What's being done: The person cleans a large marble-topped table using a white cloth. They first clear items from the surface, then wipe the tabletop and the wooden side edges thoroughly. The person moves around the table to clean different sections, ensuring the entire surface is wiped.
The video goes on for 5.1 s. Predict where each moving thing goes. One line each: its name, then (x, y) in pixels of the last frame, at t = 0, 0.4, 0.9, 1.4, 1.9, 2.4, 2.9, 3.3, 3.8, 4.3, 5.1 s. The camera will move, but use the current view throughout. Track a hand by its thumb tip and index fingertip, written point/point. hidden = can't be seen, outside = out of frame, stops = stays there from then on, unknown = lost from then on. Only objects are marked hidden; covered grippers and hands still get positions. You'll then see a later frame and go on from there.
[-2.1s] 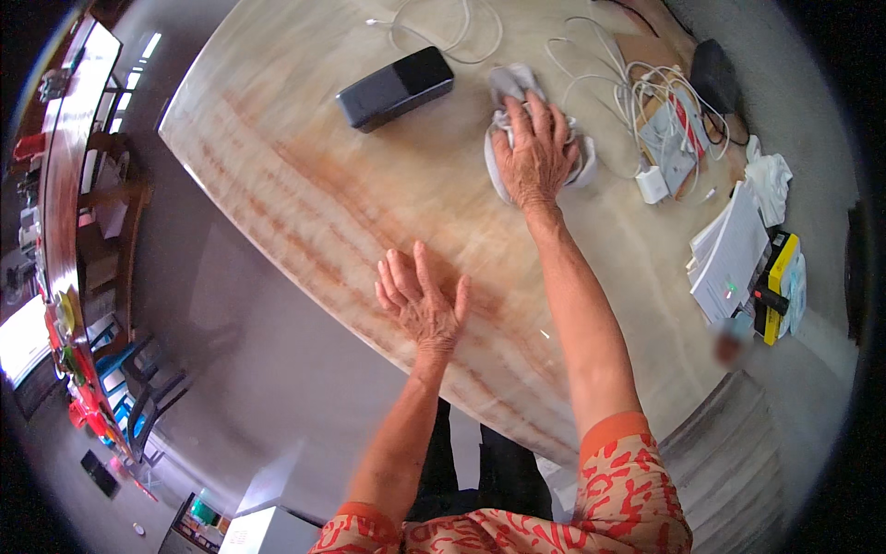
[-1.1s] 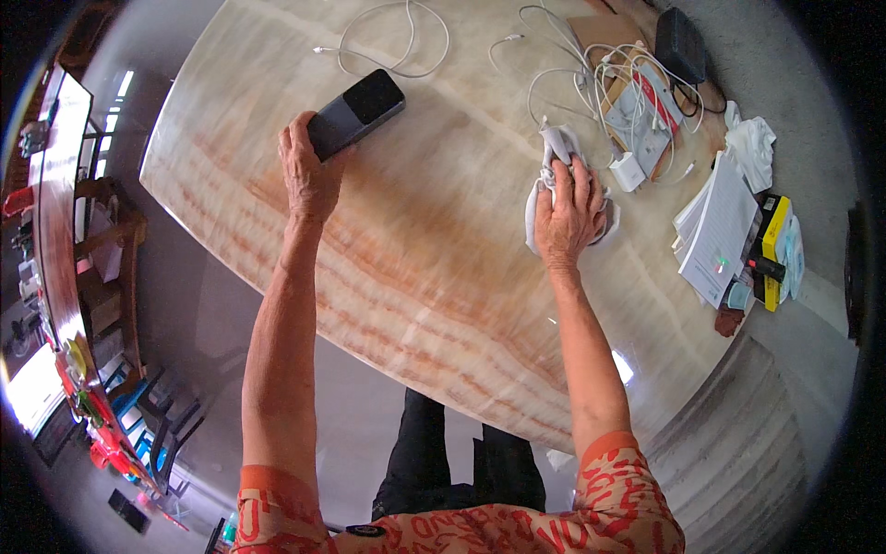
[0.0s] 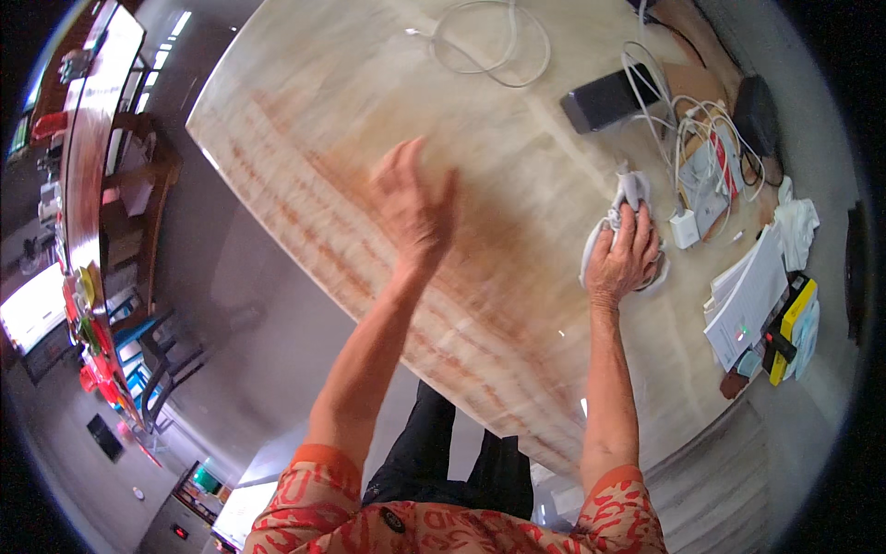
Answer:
white cloth: (624, 231) (541, 173) (491, 81) (506, 52) (460, 239) (457, 182) (439, 36) (368, 136) (484, 318) (415, 310) (306, 204)
looped white charging cable: (489, 42) (489, 42) (501, 18) outside outside outside outside outside outside hidden hidden
left hand: (451, 174)/(415, 140) (345, 242)/(302, 230) (346, 244)/(301, 231) (349, 244)/(304, 233) (342, 237)/(298, 226) (349, 242)/(305, 230) (358, 249)/(312, 234) (354, 242)/(308, 229) (349, 269)/(319, 266) (356, 316)/(387, 292) (351, 319)/(393, 304)
right hand: (606, 225)/(622, 203) (514, 173)/(531, 145) (462, 87)/(454, 57) (470, 57)/(478, 28) (445, 286)/(430, 254) (439, 217)/(419, 186) (409, 51)/(403, 23) (358, 171)/(339, 150) (477, 356)/(462, 343) (410, 349)/(396, 338) (303, 240)/(305, 234)

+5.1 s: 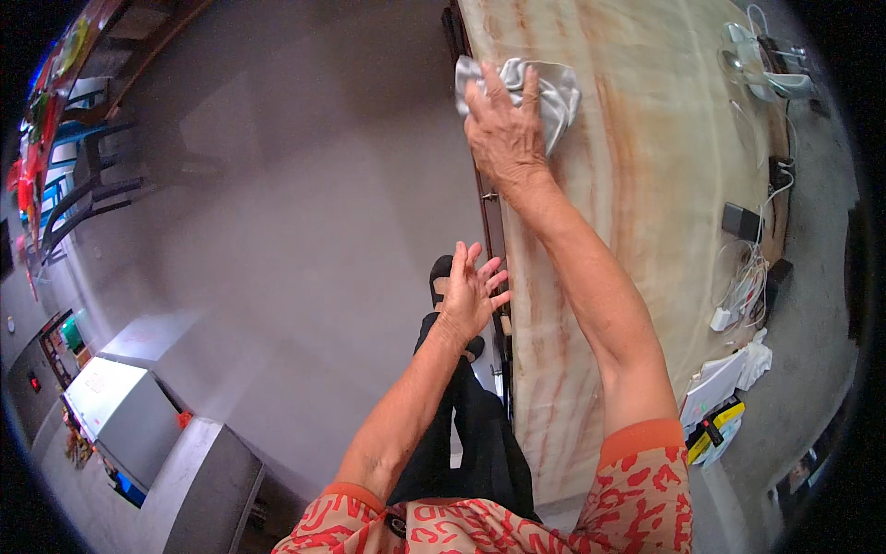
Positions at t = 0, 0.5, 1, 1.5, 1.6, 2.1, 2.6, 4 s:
white cloth: (521, 100) (523, 265) (523, 368) (563, 347) (581, 324) (650, 256) (662, 296) (628, 346)
left hand: (459, 241)/(480, 248) (437, 295)/(456, 298) (451, 326)/(462, 326) (488, 314)/(484, 312) (490, 304)/(475, 297) (545, 272)/(478, 242) (556, 282)/(455, 251) (529, 264)/(448, 236)
right hand: (480, 127)/(480, 122) (496, 310)/(490, 287) (491, 401)/(497, 393) (537, 363)/(545, 351) (557, 334)/(574, 316) (629, 247)/(651, 225) (646, 285)/(667, 273) (610, 336)/(637, 329)

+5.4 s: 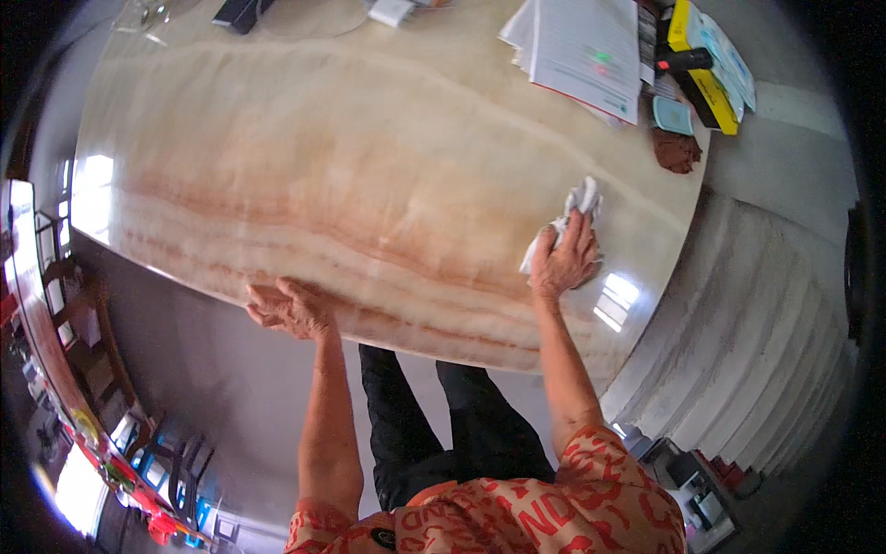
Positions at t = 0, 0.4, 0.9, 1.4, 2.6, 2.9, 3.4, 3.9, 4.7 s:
white cloth: (568, 230) (389, 207) (339, 227) (444, 261) (451, 184) (389, 230) (553, 135) (537, 207) (602, 192)
left hand: (281, 278)/(250, 289) (293, 282)/(258, 293) (293, 284)/(259, 294) (297, 277)/(261, 288) (311, 265)/(262, 277) (300, 262)/(254, 273) (371, 281)/(342, 264) (363, 278)/(346, 267) (486, 323)/(487, 307)
right hand: (553, 229)/(579, 211) (355, 227)/(365, 187) (325, 258)/(310, 225) (424, 290)/(408, 263) (417, 192)/(420, 162) (378, 248)/(365, 225) (531, 133)/(542, 106) (511, 218)/(513, 190) (585, 199)/(593, 173)

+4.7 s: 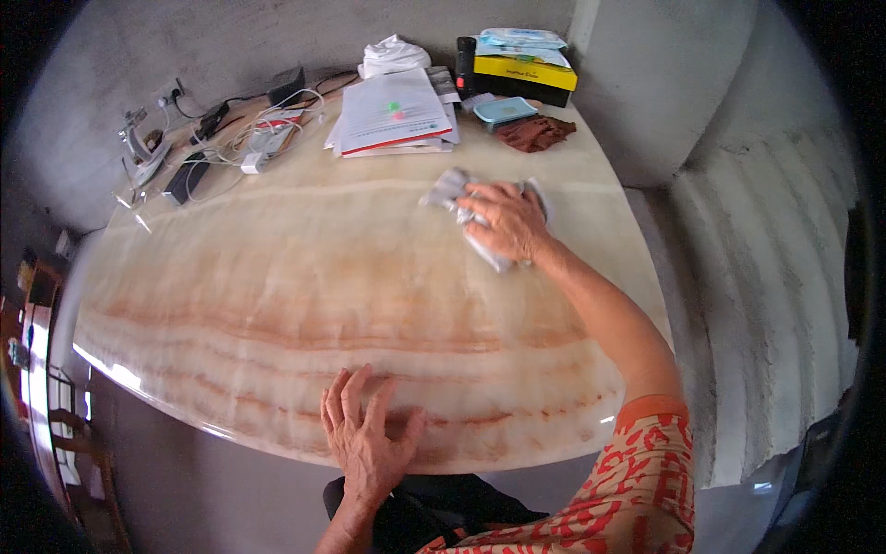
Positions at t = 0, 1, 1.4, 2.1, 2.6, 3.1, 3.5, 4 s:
white cloth: (483, 215) (539, 306) (542, 214) (583, 332) (612, 291) (605, 198) (569, 233) (534, 367)
left hand: (412, 415)/(391, 384) (398, 413)/(386, 388) (396, 416)/(383, 391) (392, 407)/(383, 391) (452, 424)/(441, 403) (440, 430)/(437, 418) (441, 421)/(440, 413) (449, 421)/(447, 414)
right hand: (470, 232)/(462, 206) (533, 344)/(517, 310) (524, 227)/(525, 199) (569, 370)/(560, 332) (597, 318)/(595, 282) (588, 196)/(594, 178) (548, 247)/(546, 218) (522, 408)/(521, 369)

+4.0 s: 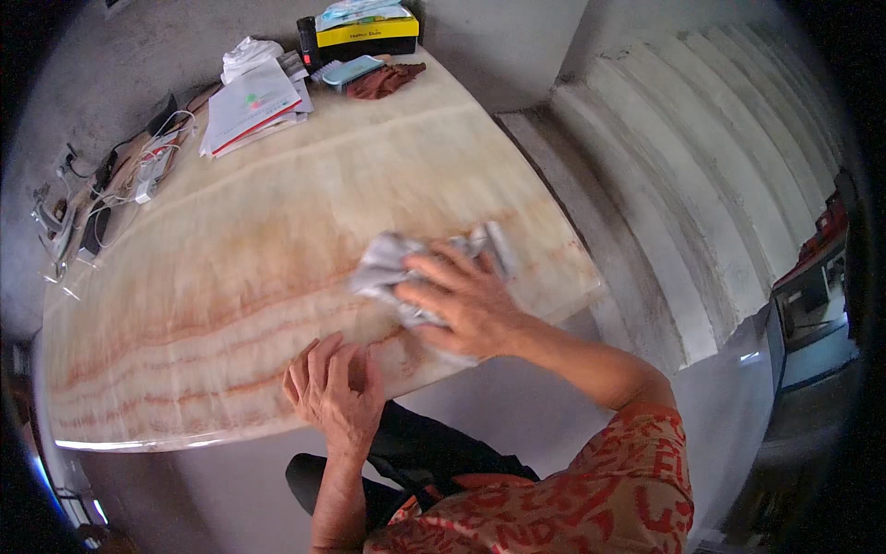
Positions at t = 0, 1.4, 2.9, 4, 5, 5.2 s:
white cloth: (426, 281) (174, 351) (206, 188) (176, 234) (165, 332) (147, 310)
left hand: (362, 357)/(355, 348) (205, 394)/(181, 382) (175, 393)/(161, 391) (174, 406)/(170, 409) (169, 398)/(162, 398) (175, 399)/(165, 401)
right hand: (431, 325)/(414, 287) (196, 393)/(173, 374) (186, 207)/(192, 186) (165, 256)/(160, 229) (179, 360)/(154, 347) (153, 337)/(133, 323)

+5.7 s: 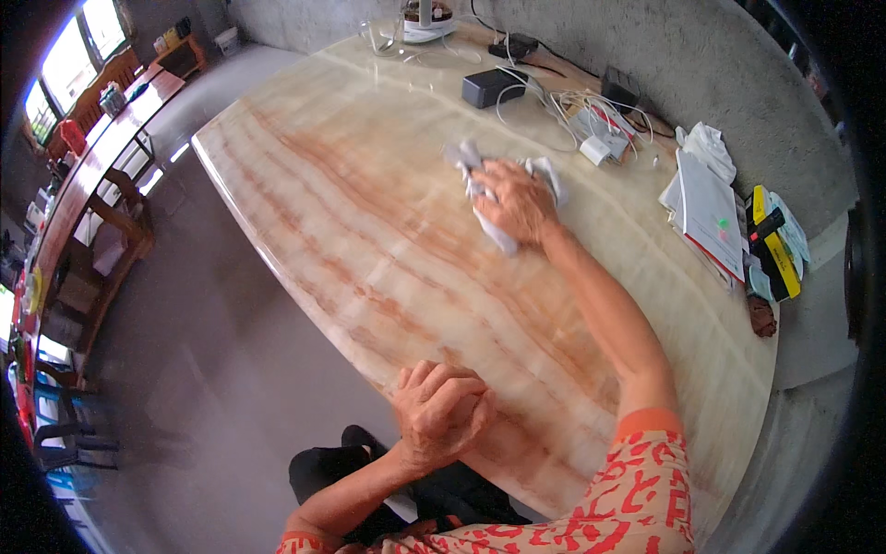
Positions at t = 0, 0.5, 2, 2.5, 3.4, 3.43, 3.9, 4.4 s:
white cloth: (503, 191) (477, 217) (347, 285) (280, 232) (357, 373) (339, 360) (357, 353) (396, 326)
left hand: (480, 397)/(478, 388) (457, 406)/(456, 384) (317, 345)/(303, 326) (274, 330)/(275, 317) (267, 356)/(287, 340) (268, 356)/(287, 339) (382, 360)/(366, 346) (345, 356)/(326, 352)
right hand: (476, 209)/(474, 180) (454, 235)/(448, 194) (339, 359)/(330, 336) (278, 269)/(273, 259) (359, 382)/(352, 376) (351, 358)/(341, 358) (345, 303)/(326, 307) (420, 236)/(375, 246)

